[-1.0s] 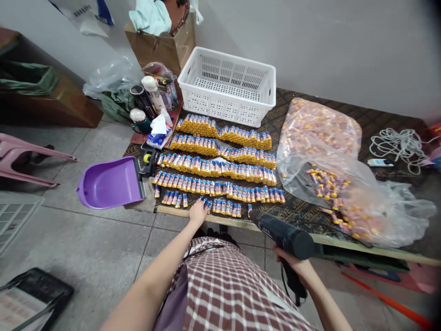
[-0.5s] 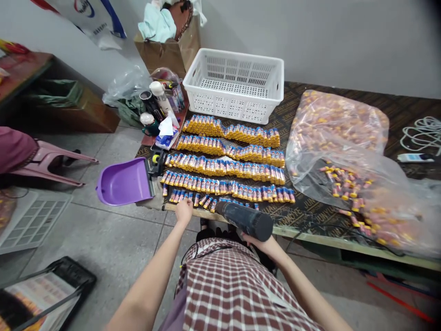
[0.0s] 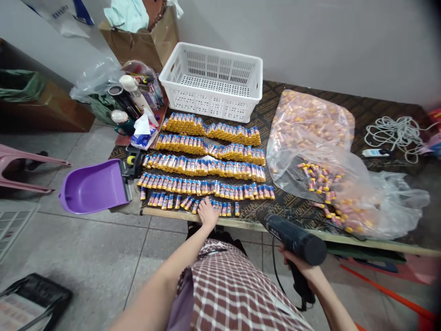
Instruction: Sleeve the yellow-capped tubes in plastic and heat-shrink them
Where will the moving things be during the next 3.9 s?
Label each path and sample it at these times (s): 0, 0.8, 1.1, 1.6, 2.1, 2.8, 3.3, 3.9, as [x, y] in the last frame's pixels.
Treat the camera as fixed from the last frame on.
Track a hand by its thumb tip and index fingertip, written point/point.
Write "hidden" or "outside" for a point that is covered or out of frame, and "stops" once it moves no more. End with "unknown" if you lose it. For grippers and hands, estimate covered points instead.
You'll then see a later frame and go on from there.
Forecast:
black heat gun: [295, 241] [248, 224] [231, 216] [200, 210] [195, 219] [300, 230] [333, 222] [337, 202]
yellow-capped tube: hidden hidden hidden hidden hidden [239, 209] [250, 212] [256, 215]
left hand: [218, 208]/[208, 198] [175, 225]/[173, 220] [157, 236]/[155, 231] [143, 239]/[143, 236] [139, 230]/[141, 226] [212, 207]/[209, 205] [250, 216]/[247, 215] [237, 224]/[233, 222]
right hand: [281, 250]/[280, 252] [243, 240]/[242, 239] [228, 233]/[228, 233] [197, 228]/[202, 231] [192, 233]/[196, 224] [295, 243]/[292, 243] [327, 235]/[320, 234] [334, 215]/[331, 216]

